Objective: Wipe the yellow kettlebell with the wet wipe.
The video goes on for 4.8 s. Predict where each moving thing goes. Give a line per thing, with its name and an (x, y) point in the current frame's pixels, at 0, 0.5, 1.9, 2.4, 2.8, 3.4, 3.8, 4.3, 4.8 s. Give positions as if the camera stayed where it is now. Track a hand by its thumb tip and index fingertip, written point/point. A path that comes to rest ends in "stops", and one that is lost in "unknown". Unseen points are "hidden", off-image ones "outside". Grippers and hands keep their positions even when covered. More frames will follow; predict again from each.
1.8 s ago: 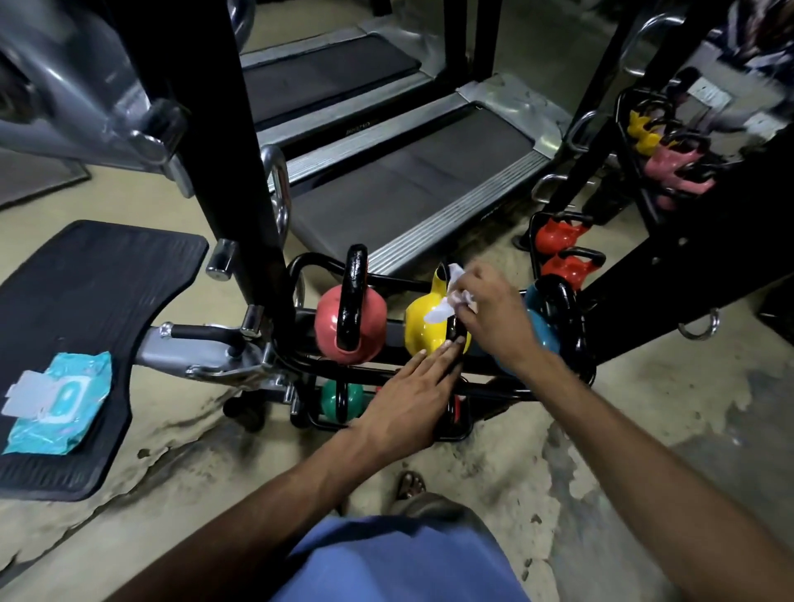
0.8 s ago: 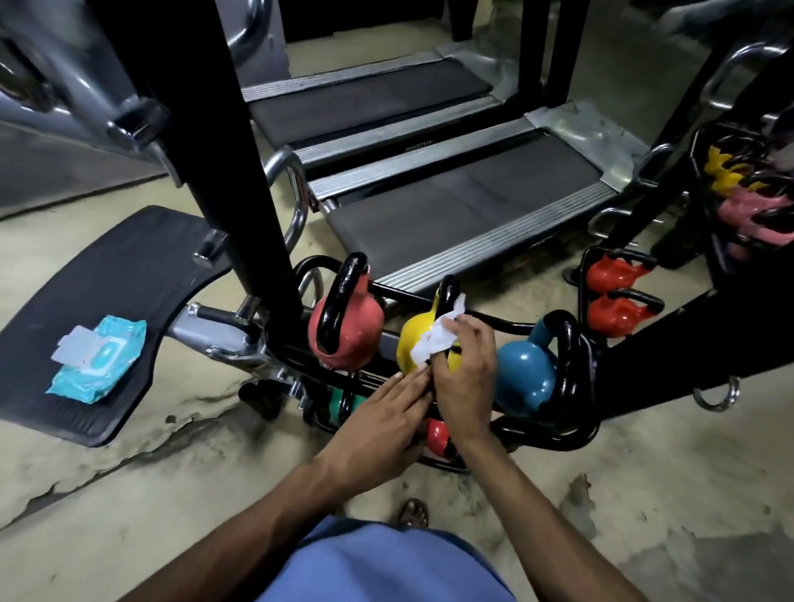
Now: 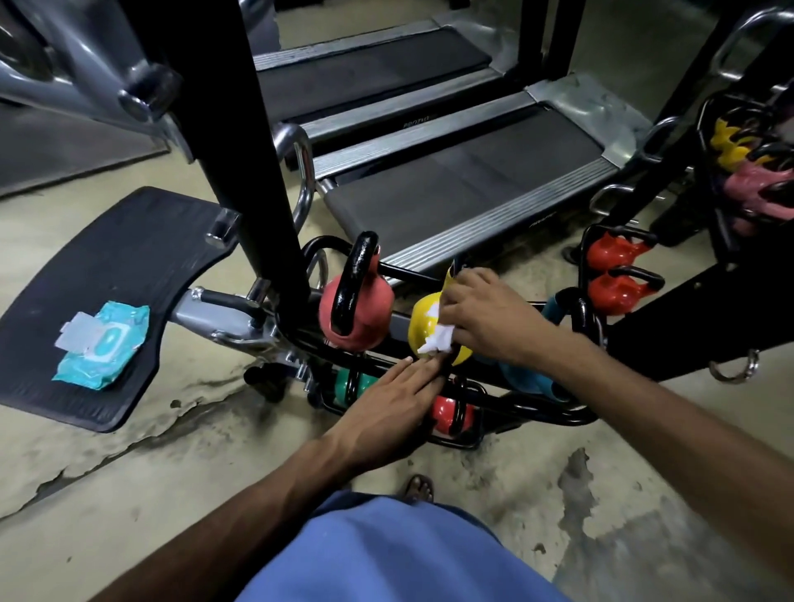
white wet wipe: (438, 333) (467, 302) hidden (440, 366) (462, 362) (461, 300) (469, 334) (423, 345) (460, 301)
left hand: (432, 414)/(447, 364) (431, 398)/(449, 342) (425, 295)/(467, 288) (437, 308)/(472, 287) (428, 378)/(454, 334) (437, 407)/(457, 357) (425, 417)/(450, 365) (425, 422)/(450, 371) (428, 407)/(451, 358)
right hand: (452, 329)/(447, 322) (466, 323)/(464, 315) (437, 359)/(440, 342) (456, 362)/(452, 366) (467, 365)/(467, 340) (459, 301)/(447, 296) (464, 341)/(465, 329) (430, 344)/(450, 342) (464, 298)/(471, 294)

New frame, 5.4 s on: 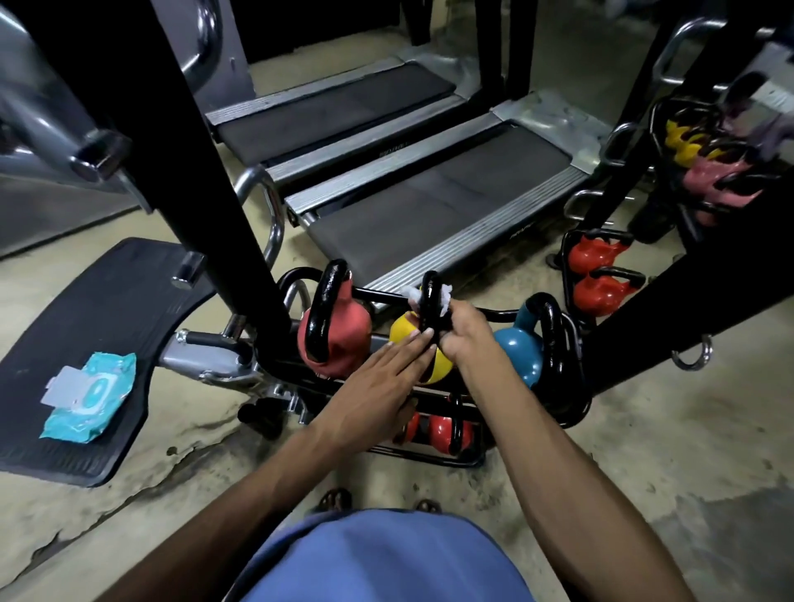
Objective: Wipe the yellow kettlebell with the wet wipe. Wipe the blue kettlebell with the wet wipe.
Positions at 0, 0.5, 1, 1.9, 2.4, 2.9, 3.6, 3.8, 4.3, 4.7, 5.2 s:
white wet wipe: (432, 298) (417, 269) (417, 258) (442, 356) (551, 285) (521, 308) (558, 300) (520, 309) (523, 317) (526, 324) (525, 310)
left hand: (412, 397)/(433, 342) (408, 396)/(433, 327) (415, 391)/(435, 326) (421, 388)/(435, 335) (504, 391)/(516, 337) (545, 391)/(568, 339) (525, 397)/(568, 335) (535, 408)/(564, 352) (526, 403)/(564, 351) (526, 407)/(566, 350) (534, 421)/(561, 357)
right hand: (434, 292)/(415, 295) (422, 267)/(430, 273) (419, 259)/(428, 257) (440, 358)/(437, 355) (561, 274)/(559, 276) (519, 299)/(525, 296) (553, 294)/(545, 299) (528, 302)/(525, 296) (525, 296)/(521, 292) (535, 304)/(535, 316) (530, 300)/(533, 294)

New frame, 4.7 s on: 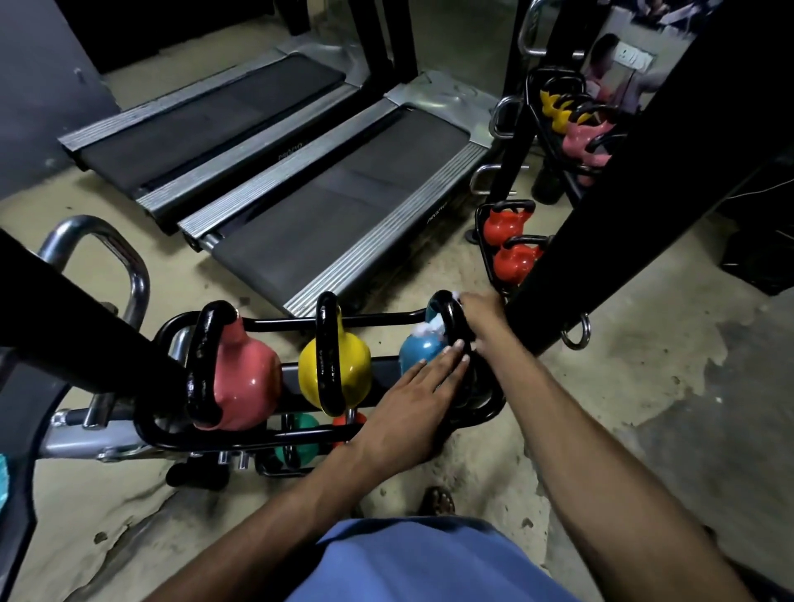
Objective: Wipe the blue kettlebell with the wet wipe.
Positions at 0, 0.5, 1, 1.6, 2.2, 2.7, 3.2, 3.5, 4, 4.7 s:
white wet wipe: (433, 325) (428, 312) (440, 331) (428, 308) (440, 320) (437, 319) (441, 342) (465, 323) (461, 350) (453, 320)
left hand: (443, 416)/(467, 351) (453, 428)/(466, 358) (449, 421)/(467, 353) (449, 448)/(462, 389) (446, 443)/(466, 384) (452, 459)/(468, 396) (461, 453)/(473, 392) (464, 457)/(476, 390) (464, 381)/(434, 344) (475, 410)/(468, 372)
right hand: (437, 304)/(441, 314) (431, 303)/(434, 295) (465, 322)/(452, 328) (439, 337)/(439, 332) (461, 312)/(442, 319) (437, 340)/(441, 328) (465, 335)/(450, 342) (472, 326)/(466, 331) (470, 344)/(469, 339) (471, 324)/(461, 317)

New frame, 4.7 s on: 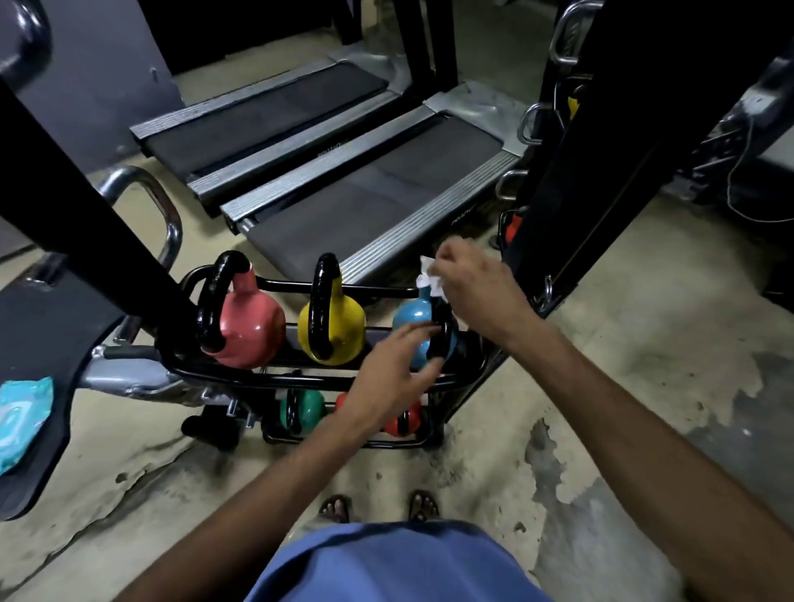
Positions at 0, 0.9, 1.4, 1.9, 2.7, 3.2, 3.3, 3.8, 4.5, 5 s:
white wet wipe: (431, 277) (429, 289) (427, 304) (425, 304) (423, 305) (437, 311) (440, 312) (455, 319) (425, 313) (450, 336)
left hand: (440, 357)/(439, 325) (432, 390)/(447, 329) (441, 388)/(448, 332) (437, 407)/(445, 357) (438, 396)/(444, 356) (435, 402)/(438, 373) (436, 402)/(437, 374) (437, 402)/(442, 364) (441, 408)/(442, 378) (437, 415)/(445, 370)
right hand: (447, 282)/(438, 275) (436, 287)/(431, 285) (450, 309)/(439, 304) (425, 323)/(438, 322) (452, 312)/(432, 305) (428, 326)/(426, 321) (425, 329)/(431, 323) (456, 325)/(444, 332) (432, 335)/(427, 325) (458, 342)/(452, 329)

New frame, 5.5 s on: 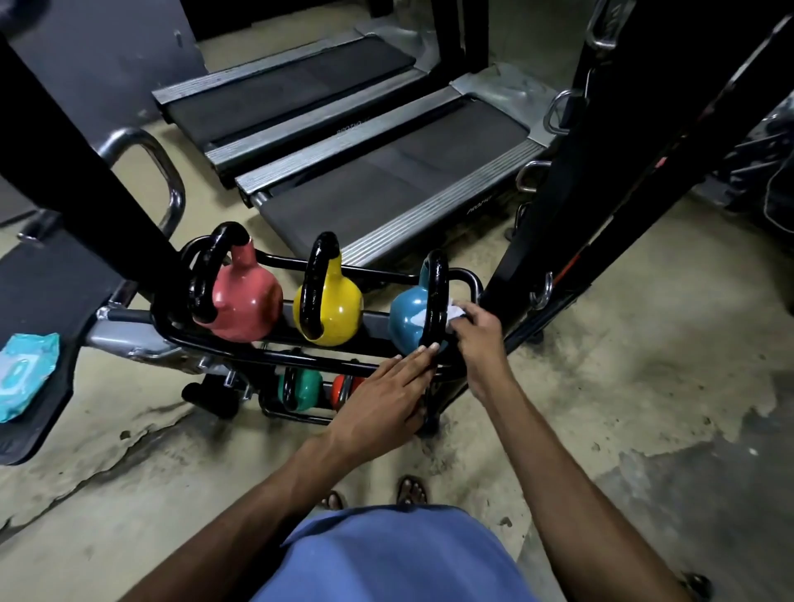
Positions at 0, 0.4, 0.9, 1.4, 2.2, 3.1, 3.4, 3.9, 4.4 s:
white wet wipe: (450, 314) (448, 319) (446, 325) (431, 334) (414, 350) (421, 293) (441, 258) (441, 296) (440, 340)
left hand: (423, 405)/(436, 362) (417, 407)/(428, 367) (407, 383)/(408, 333) (392, 378)/(415, 327) (398, 374)/(416, 326) (400, 373)/(415, 329) (404, 374)/(418, 317) (413, 380)/(436, 319) (394, 414)/(398, 363)
right hand: (446, 321)/(437, 307) (417, 330)/(428, 327) (447, 332)/(445, 320) (436, 340)/(438, 332) (427, 348)/(426, 346) (442, 295)/(428, 295) (448, 261)/(444, 262) (428, 261)/(427, 263) (452, 346)/(446, 341)

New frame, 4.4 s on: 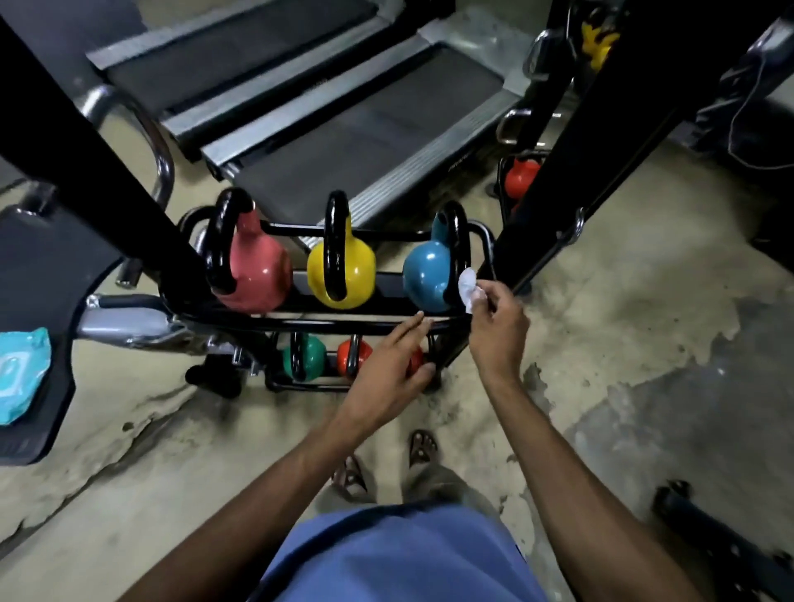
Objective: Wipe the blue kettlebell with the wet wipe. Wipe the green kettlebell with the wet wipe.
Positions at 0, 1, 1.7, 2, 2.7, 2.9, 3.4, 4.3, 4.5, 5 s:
white wet wipe: (469, 289) (294, 433) (305, 333) (305, 326) (303, 324) (292, 328) (292, 332) (294, 334) (292, 335) (293, 321)
left hand: (432, 364)/(429, 315) (287, 433)/(288, 433) (298, 373)/(291, 344) (301, 372)/(294, 344) (300, 370)/(294, 342) (300, 370)/(294, 341) (302, 371)/(293, 345) stops
right hand: (481, 293)/(474, 289) (300, 437)/(299, 427) (309, 331)/(307, 330) (308, 325)/(304, 327) (301, 321)/(299, 319) (286, 321)/(291, 321) (285, 323)/(286, 321) (305, 332)/(300, 334) (303, 334)/(295, 338) (296, 319)/(294, 321)

